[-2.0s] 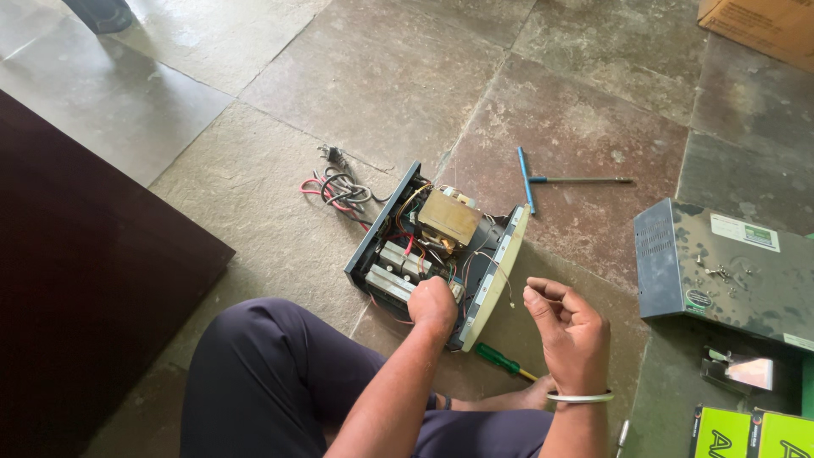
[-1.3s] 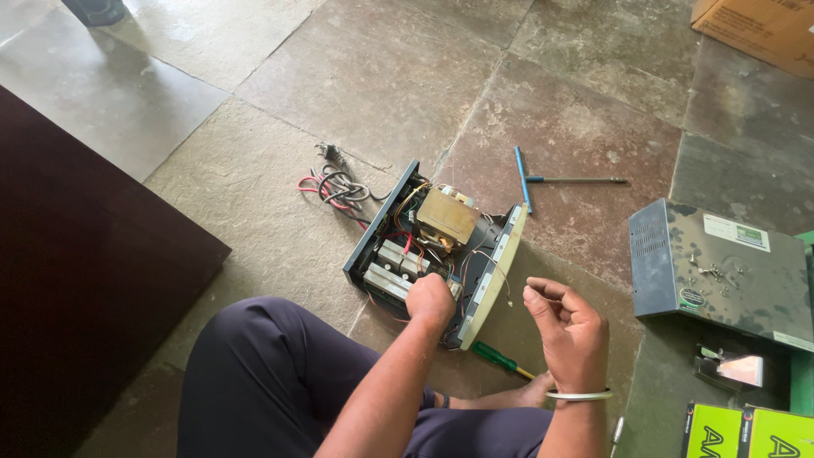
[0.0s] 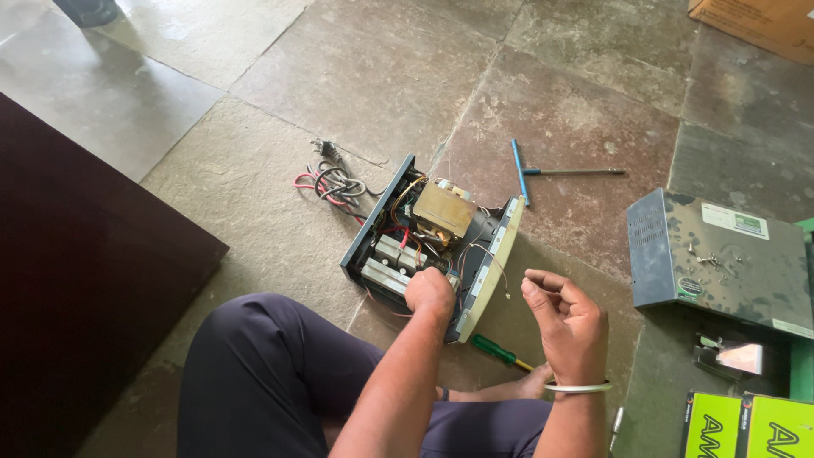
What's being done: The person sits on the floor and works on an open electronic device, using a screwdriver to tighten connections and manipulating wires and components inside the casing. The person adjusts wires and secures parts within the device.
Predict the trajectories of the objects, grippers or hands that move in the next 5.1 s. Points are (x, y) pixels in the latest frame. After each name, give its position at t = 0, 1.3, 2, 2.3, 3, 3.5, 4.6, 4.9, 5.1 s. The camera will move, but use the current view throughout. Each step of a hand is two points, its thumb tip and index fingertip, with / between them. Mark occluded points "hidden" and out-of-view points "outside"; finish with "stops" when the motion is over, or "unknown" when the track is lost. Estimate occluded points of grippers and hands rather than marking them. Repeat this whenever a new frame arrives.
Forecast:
short thin tie wire: (543, 289) (474, 276) (453, 275) (447, 280) (458, 259) (453, 278) (446, 275) hidden hidden
left hand: (437, 284)/(437, 284) (434, 250)/(436, 247) (448, 275)/(453, 273) (437, 281)/(444, 277) (443, 257)/(454, 257) (448, 283)/(449, 282) (435, 280)/(446, 275) (430, 275)/(438, 271) (429, 273)/(437, 273)
right hand: (527, 286)/(531, 275) (482, 283)/(486, 274) (453, 277)/(461, 275) (481, 266)/(486, 266) (467, 271)/(469, 261) (468, 275)/(464, 257) (470, 270)/(462, 247) (464, 287)/(453, 258) (460, 300)/(446, 261)

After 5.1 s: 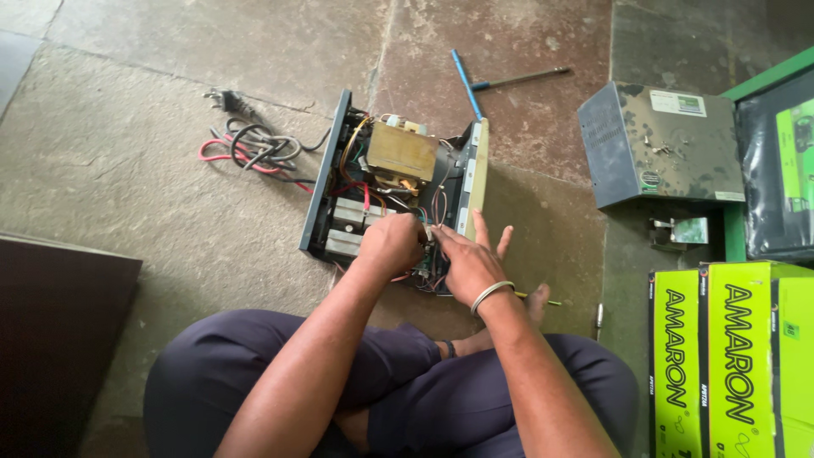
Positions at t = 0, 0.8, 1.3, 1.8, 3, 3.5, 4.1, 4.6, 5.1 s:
left hand: (416, 246)/(423, 243) (435, 253)/(435, 244) (437, 246)/(439, 235) (414, 248)/(415, 252) (421, 247)/(421, 256) (419, 248)/(421, 256) (421, 249)/(419, 256) (439, 256)/(427, 258) (437, 260)/(431, 260)
right hand: (459, 267)/(433, 228) (456, 240)/(441, 216) (457, 228)/(452, 204) (464, 218)/(462, 203) (467, 216)/(462, 206) (461, 221)/(458, 210) (457, 220)/(455, 210) (459, 221)/(457, 210) (466, 225)/(465, 213)

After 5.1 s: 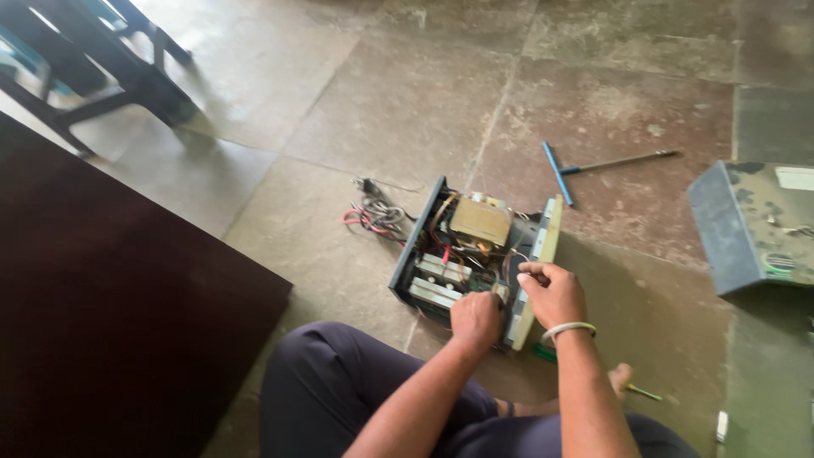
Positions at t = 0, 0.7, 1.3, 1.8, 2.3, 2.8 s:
open inverter unit: (477, 260) (477, 260) (477, 260) (477, 260) (477, 260) (491, 246)
left hand: (501, 310)/(496, 310) (495, 304)/(498, 312) (494, 287)/(495, 278) (489, 276)/(489, 267) (448, 244)/(441, 231) (430, 257)/(433, 265)
right hand: (522, 277)/(524, 267) (524, 280)/(525, 269) (512, 285)/(514, 279) (516, 279)/(519, 271) (511, 305)/(514, 300) (533, 292)/(535, 287)

